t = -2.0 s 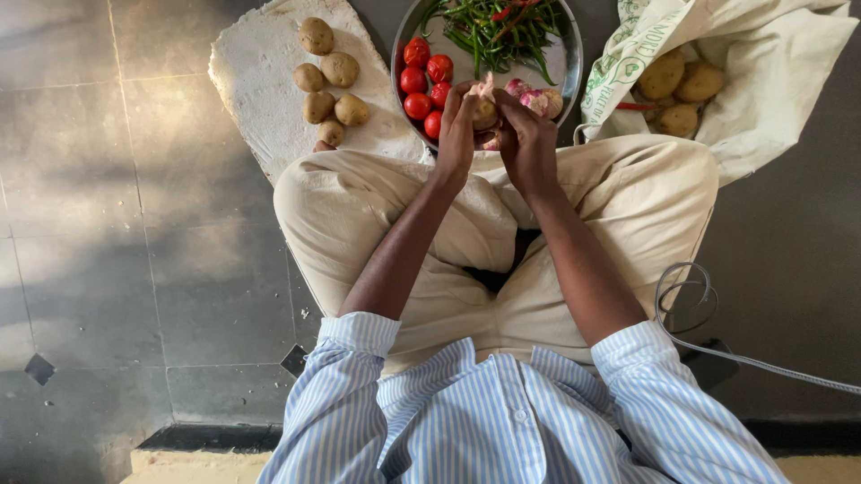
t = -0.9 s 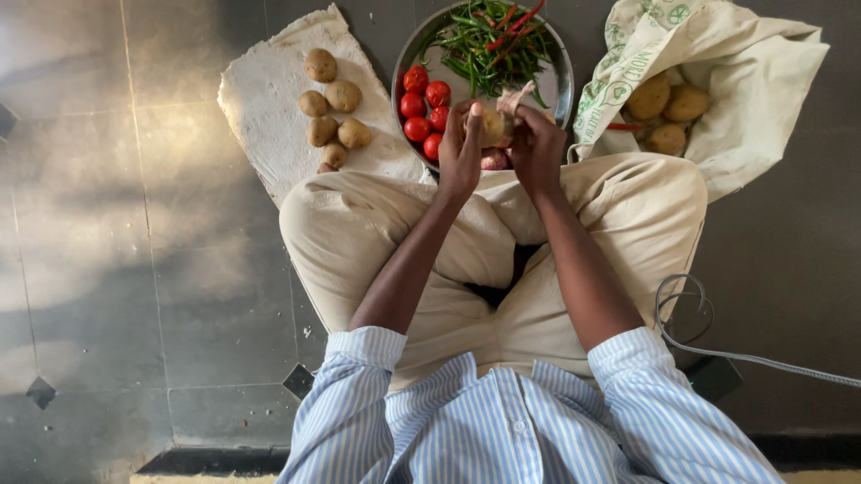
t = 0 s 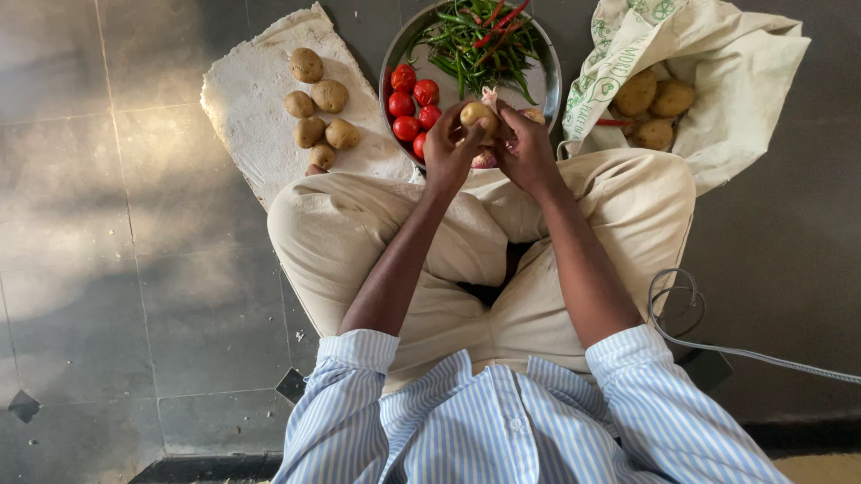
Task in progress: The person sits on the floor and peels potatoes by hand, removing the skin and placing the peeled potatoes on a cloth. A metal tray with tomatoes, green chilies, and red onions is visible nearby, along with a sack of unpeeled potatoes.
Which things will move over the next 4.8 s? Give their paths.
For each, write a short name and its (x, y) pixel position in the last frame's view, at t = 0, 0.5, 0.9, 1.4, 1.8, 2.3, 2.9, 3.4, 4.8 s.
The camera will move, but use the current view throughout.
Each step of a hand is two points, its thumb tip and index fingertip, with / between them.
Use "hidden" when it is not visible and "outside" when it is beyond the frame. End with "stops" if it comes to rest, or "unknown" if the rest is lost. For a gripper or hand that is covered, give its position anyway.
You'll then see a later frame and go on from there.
small frayed pinkish rag: (492, 104) (487, 108) (470, 109) (477, 120) (471, 109) (481, 113) (495, 131) (496, 135) (552, 123)
left hand: (484, 121)/(473, 102) (447, 104)/(461, 106) (454, 110)/(466, 108) (460, 105)/(469, 110) (458, 111)/(463, 113) (466, 112)/(461, 122) (468, 112)/(452, 102) (457, 109)/(459, 119) (465, 108)/(482, 119)
right hand: (489, 139)/(488, 102) (469, 152)/(485, 106) (470, 150)/(476, 106) (469, 149)/(480, 112) (467, 157)/(473, 109) (469, 156)/(485, 110) (476, 149)/(492, 121) (477, 149)/(486, 116) (546, 106)/(546, 121)

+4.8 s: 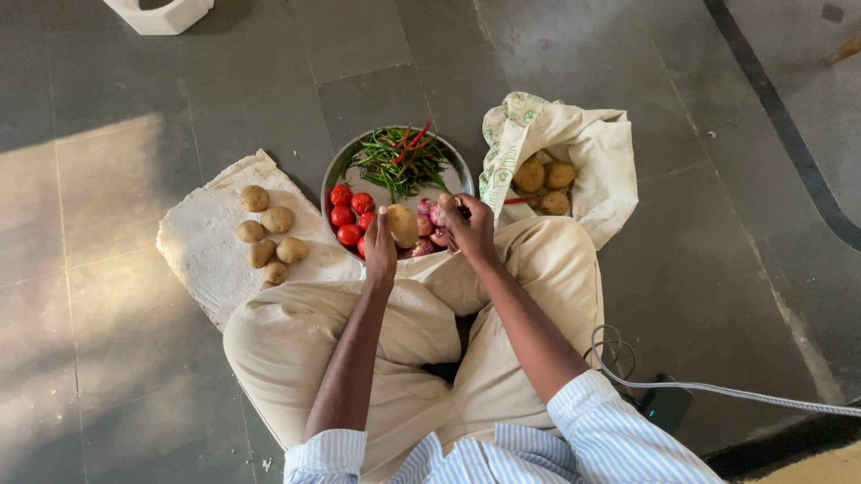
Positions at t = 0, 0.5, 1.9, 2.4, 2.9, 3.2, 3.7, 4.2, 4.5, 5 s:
small frayed pinkish rag: (453, 211) (413, 211) (399, 210) (411, 217) (412, 206) (425, 217) (420, 224) (409, 203) (410, 213) (424, 222)
left hand: (381, 211)/(399, 217) (397, 217)/(409, 226) (411, 221)/(414, 229) (397, 215)/(391, 217) (401, 217)/(399, 217) (409, 225)/(394, 213) (406, 219)/(388, 215) (396, 213)/(413, 230) (395, 214)/(393, 220) (416, 221)/(394, 226)
right hand: (444, 200)/(450, 210) (414, 222)/(414, 207) (406, 246)/(400, 201) (405, 234)/(414, 207) (402, 248)/(413, 205) (406, 249)/(410, 214) (411, 237)/(408, 216) (407, 233)/(409, 203) (410, 227)/(412, 201) (411, 242)/(422, 229)

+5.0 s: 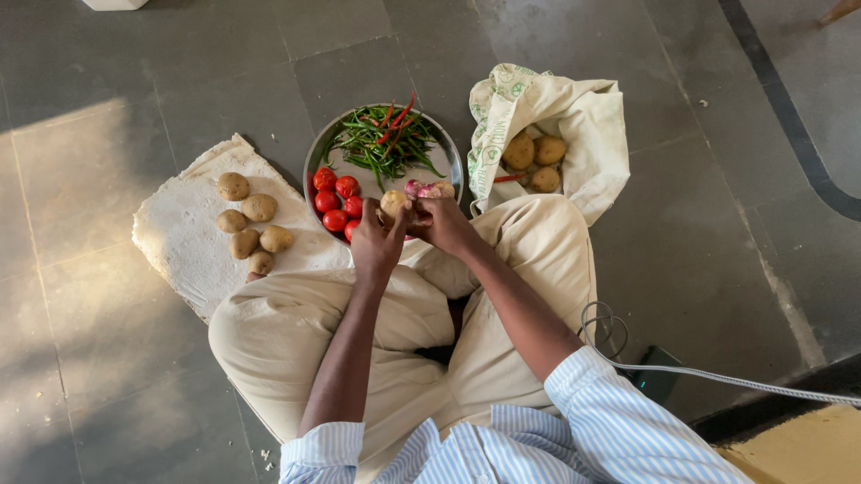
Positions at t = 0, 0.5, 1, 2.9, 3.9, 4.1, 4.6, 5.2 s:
light brown potato: (233, 186) (233, 186) (233, 186) (233, 186) (211, 163) (299, 236) (383, 251) (382, 243)
small frayed pinkish rag: (414, 207) (410, 208) (422, 200) hidden (519, 127) (475, 158) (414, 231) (419, 233)
right hand: (402, 228)/(413, 214) (401, 230)/(407, 215) (397, 216)/(413, 181) (541, 160)/(547, 157) (548, 113)/(544, 113) (482, 158)/(491, 149) (415, 237)/(409, 222) (406, 245)/(412, 233)

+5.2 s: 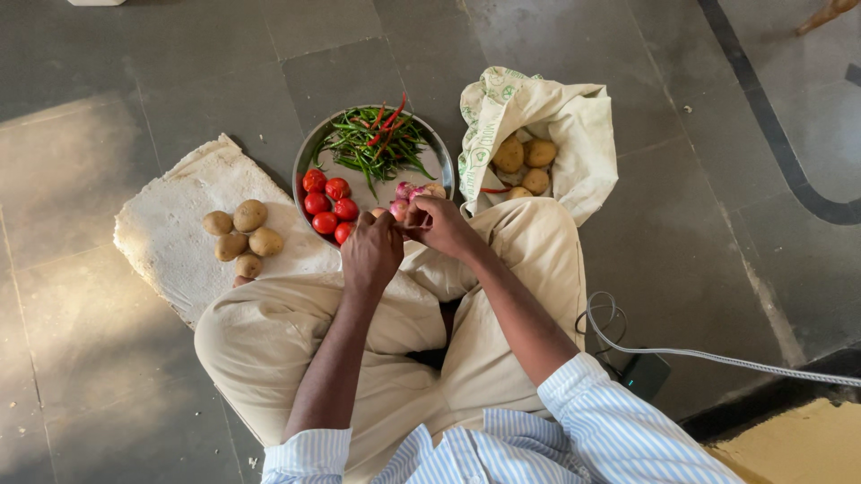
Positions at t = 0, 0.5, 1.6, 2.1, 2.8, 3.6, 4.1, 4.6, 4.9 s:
light brown potato: (382, 221) (385, 233) (393, 219) (406, 230) (395, 211) (400, 206) (405, 210) (397, 201) (391, 209)
small frayed pinkish rag: (414, 219) (417, 209) (411, 214) (419, 219) (394, 198) (397, 197) (404, 189) (407, 195) (394, 190)
left hand: (394, 226)/(390, 222) (387, 224)/(382, 215) (400, 230)/(392, 203) (403, 237)/(396, 212) (392, 212)/(383, 202) (390, 208)/(396, 215) (387, 205)/(387, 214) (375, 197)/(386, 202) (392, 202)/(389, 193)
right hand: (401, 231)/(407, 219) (421, 211)/(412, 198) (402, 238)/(399, 192) (410, 248)/(395, 205) (402, 219)/(393, 184) (397, 212)/(390, 188) (411, 192)/(409, 184) (396, 219)/(395, 181) (389, 228)/(396, 170)

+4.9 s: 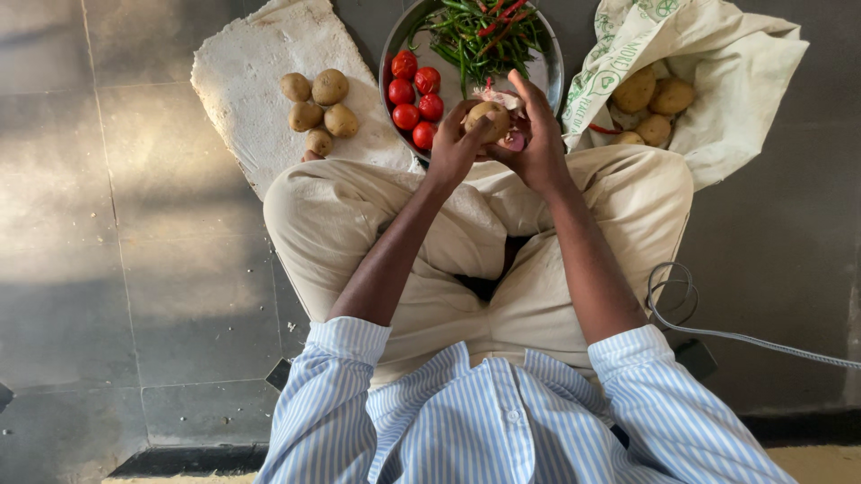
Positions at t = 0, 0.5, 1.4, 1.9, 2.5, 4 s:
small frayed pinkish rag: (500, 100) (512, 121) (524, 120) (521, 111) (522, 113) (492, 98)
left hand: (489, 114)/(486, 103) (478, 109)/(478, 103) (471, 109)/(475, 101) (473, 116)/(476, 104) (474, 117)/(473, 104) (483, 120)/(474, 125)
right hand: (481, 143)/(511, 75) (490, 138)/(502, 91) (536, 107)/(542, 112) (529, 105)/(529, 109) (539, 103)/(530, 99) (499, 121)/(494, 102)

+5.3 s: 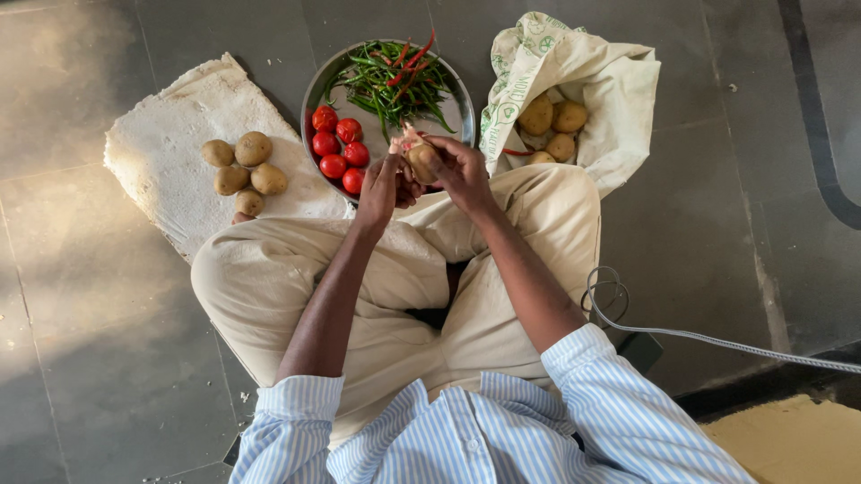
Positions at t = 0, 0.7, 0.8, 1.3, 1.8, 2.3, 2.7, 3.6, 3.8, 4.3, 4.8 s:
light brown potato: (422, 161) (398, 167) (396, 160) (393, 153) (402, 156) (396, 156) (407, 156) (405, 161) (404, 154) (417, 155) (408, 144)
small frayed pinkish rag: (406, 140) (387, 142) (385, 137) (402, 133) (397, 129) (403, 138) (414, 131) (412, 134) (417, 139) (404, 128) (430, 131)
left hand: (392, 147)/(405, 175) (380, 152)/(394, 156) (374, 150)/(393, 153) (384, 149)/(379, 152) (400, 149)/(385, 154) (393, 145)/(380, 150) (386, 145)/(398, 157) (388, 147)/(400, 160) (386, 145)/(399, 159) (391, 148)/(403, 171) (394, 149)/(393, 161)
right hand: (428, 156)/(423, 141) (408, 174)/(406, 145) (399, 185)/(403, 139) (413, 165)/(414, 135) (418, 178)/(411, 137) (413, 168)/(414, 140) (406, 178)/(409, 142) (404, 180)/(417, 153) (406, 175)/(421, 153) (412, 178)/(418, 135) (423, 165)/(425, 132)

